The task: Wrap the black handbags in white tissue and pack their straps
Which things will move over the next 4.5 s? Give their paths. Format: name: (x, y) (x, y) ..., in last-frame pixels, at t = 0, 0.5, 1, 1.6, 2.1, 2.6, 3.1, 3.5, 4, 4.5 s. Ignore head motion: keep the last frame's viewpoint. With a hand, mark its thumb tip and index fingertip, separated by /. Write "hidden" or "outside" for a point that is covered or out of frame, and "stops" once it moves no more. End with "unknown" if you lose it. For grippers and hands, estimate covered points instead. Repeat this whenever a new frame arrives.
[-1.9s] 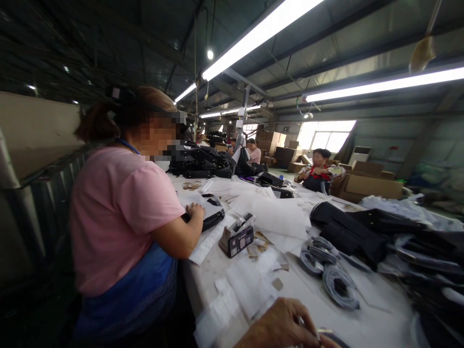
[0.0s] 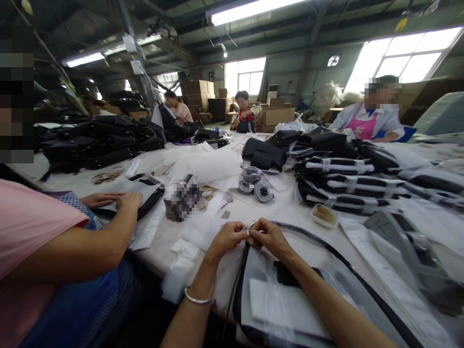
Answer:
black handbag wrapped in white tissue: (301, 295) (302, 295) (300, 297) (303, 301) (306, 297) (294, 281) stops
coiled wrapped strap: (263, 191) (263, 191) (263, 191) (263, 191) (263, 191) (266, 192) (264, 193) (269, 241) (269, 234) (279, 234)
small brown wrapper piece: (249, 235) (244, 233) (230, 224) hidden hidden hidden hidden hidden (234, 235) (234, 235)
left hand: (252, 234)/(248, 237) (250, 226)/(246, 230) (230, 209)/(230, 217) (247, 225)/(240, 230) (256, 228)/(259, 225) (262, 196)/(269, 194) (268, 186)/(270, 185) (273, 230)/(269, 226) (271, 225)/(268, 218) (280, 223)/(278, 219)
right hand: (249, 231)/(256, 233) (249, 230)/(256, 232) (256, 240)/(251, 235) (256, 238)/(247, 227) (262, 223)/(259, 220) (279, 213)/(277, 209) (286, 208)/(285, 207) (296, 204)/(294, 202) (280, 214)/(276, 211) (280, 212)/(280, 208)

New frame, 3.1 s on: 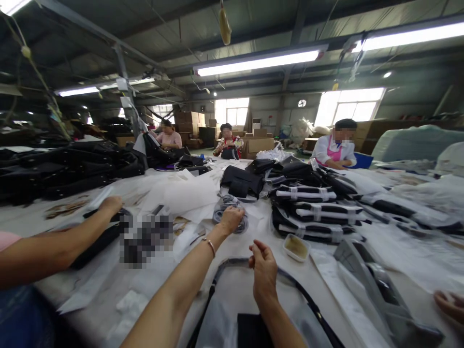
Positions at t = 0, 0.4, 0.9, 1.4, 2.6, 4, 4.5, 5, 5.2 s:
coiled wrapped strap: (240, 223) (242, 284) (242, 274) (251, 275) (246, 276) stops
brown cardboard strip: hidden hidden hidden hidden (194, 241) hidden (195, 236) (208, 239) (209, 238)
white foam sheet: (151, 278) (151, 278) (151, 278) (151, 278) (159, 267) hidden hidden hidden hidden
left hand: (241, 217)/(244, 215) (244, 270)/(241, 265) (243, 263)/(241, 254) (252, 260)/(250, 255) (195, 259)/(197, 258) unknown
right hand: (253, 243)/(255, 242) (261, 239)/(261, 235) (248, 251)/(246, 246) (249, 248)/(251, 243) (247, 251)/(245, 248) (243, 251)/(242, 249) stops

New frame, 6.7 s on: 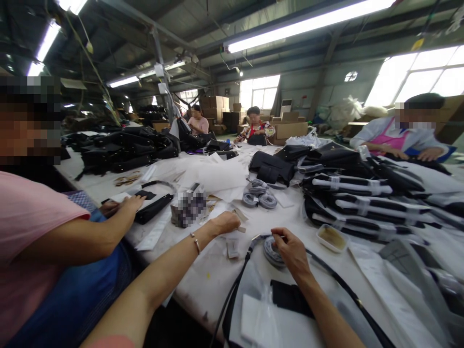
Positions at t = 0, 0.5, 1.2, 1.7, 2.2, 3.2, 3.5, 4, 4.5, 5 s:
coiled wrapped strap: (274, 251) (274, 252) (273, 251) (277, 252) (276, 252) (273, 243) (270, 240) (271, 240) (270, 246) (265, 245)
brown cardboard strip: (239, 217) (239, 218) (243, 200) (282, 225) (296, 224) (277, 245) (273, 242) (280, 245) (275, 237) (272, 219)
left hand: (235, 225)/(233, 228) (237, 223)/(233, 224) (246, 207)/(246, 206) (275, 232)/(275, 226) (273, 243)/(276, 237) (266, 237)/(271, 232) (266, 235)/(270, 229) (266, 232)/(272, 227) (269, 226)/(268, 228) (267, 226)/(270, 235)
right hand: (273, 232)/(270, 232) (272, 234)/(269, 233) (271, 230)/(271, 227) (293, 221)/(293, 224) (298, 223)/(301, 223) (281, 248)/(276, 246) (277, 246)/(272, 249) (279, 240)/(276, 242) (280, 241)/(274, 242) (272, 238)/(266, 237)

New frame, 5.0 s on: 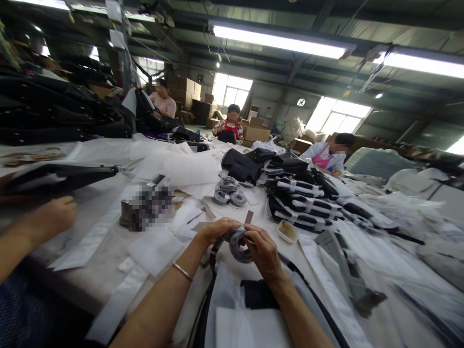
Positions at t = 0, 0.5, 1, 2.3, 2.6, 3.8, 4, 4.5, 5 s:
brown cardboard strip: (249, 218) (250, 222) (257, 228) (255, 233) (248, 237) hidden hidden hidden hidden
left hand: (244, 226)/(244, 235) (244, 228)/(245, 238) (248, 241)/(251, 237) (248, 242)/(246, 238) (246, 242)/(246, 239) (246, 236)/(243, 232) (243, 233)/(242, 233) (240, 235)/(241, 231) (243, 234)/(241, 231)
right hand: (247, 238)/(243, 237) (248, 236)/(242, 233) (250, 233)/(252, 234) (250, 235)/(246, 239) (251, 237)/(243, 233) (248, 241)/(244, 228) (245, 236)/(241, 229) (261, 240)/(260, 226) (379, 281)/(375, 289)

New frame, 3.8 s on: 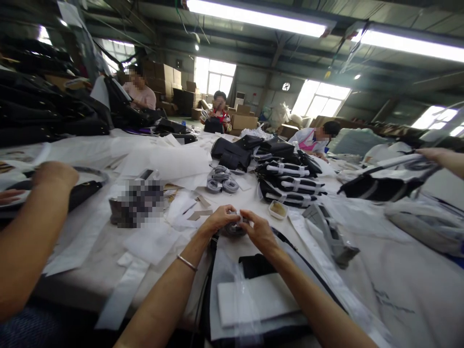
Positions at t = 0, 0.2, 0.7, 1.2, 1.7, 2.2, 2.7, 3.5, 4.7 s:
right hand: (243, 222)/(239, 212) (240, 219)/(236, 213) (255, 220)/(253, 208) (355, 240)/(352, 247) (354, 242)/(351, 246) (358, 264)/(358, 272) (266, 222)/(268, 223) (237, 222)/(244, 222) (240, 220)/(241, 221)

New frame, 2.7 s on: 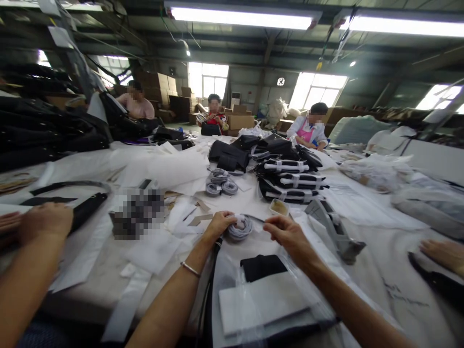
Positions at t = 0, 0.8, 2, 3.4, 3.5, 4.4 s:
black handbag wrapped in white tissue: (265, 287) (265, 287) (265, 287) (264, 280) (262, 276) (333, 221)
coiled wrapped strap: (240, 227) (237, 232) (237, 232) (241, 231) (241, 232) (360, 146)
left hand: (238, 221)/(238, 220) (236, 222)/(238, 220) (237, 220)/(238, 223) (237, 227)/(240, 221) (239, 225)/(241, 221) (349, 128)/(359, 115)
right hand: (264, 223)/(267, 224) (238, 224)/(244, 224) (240, 221)/(241, 223) unknown

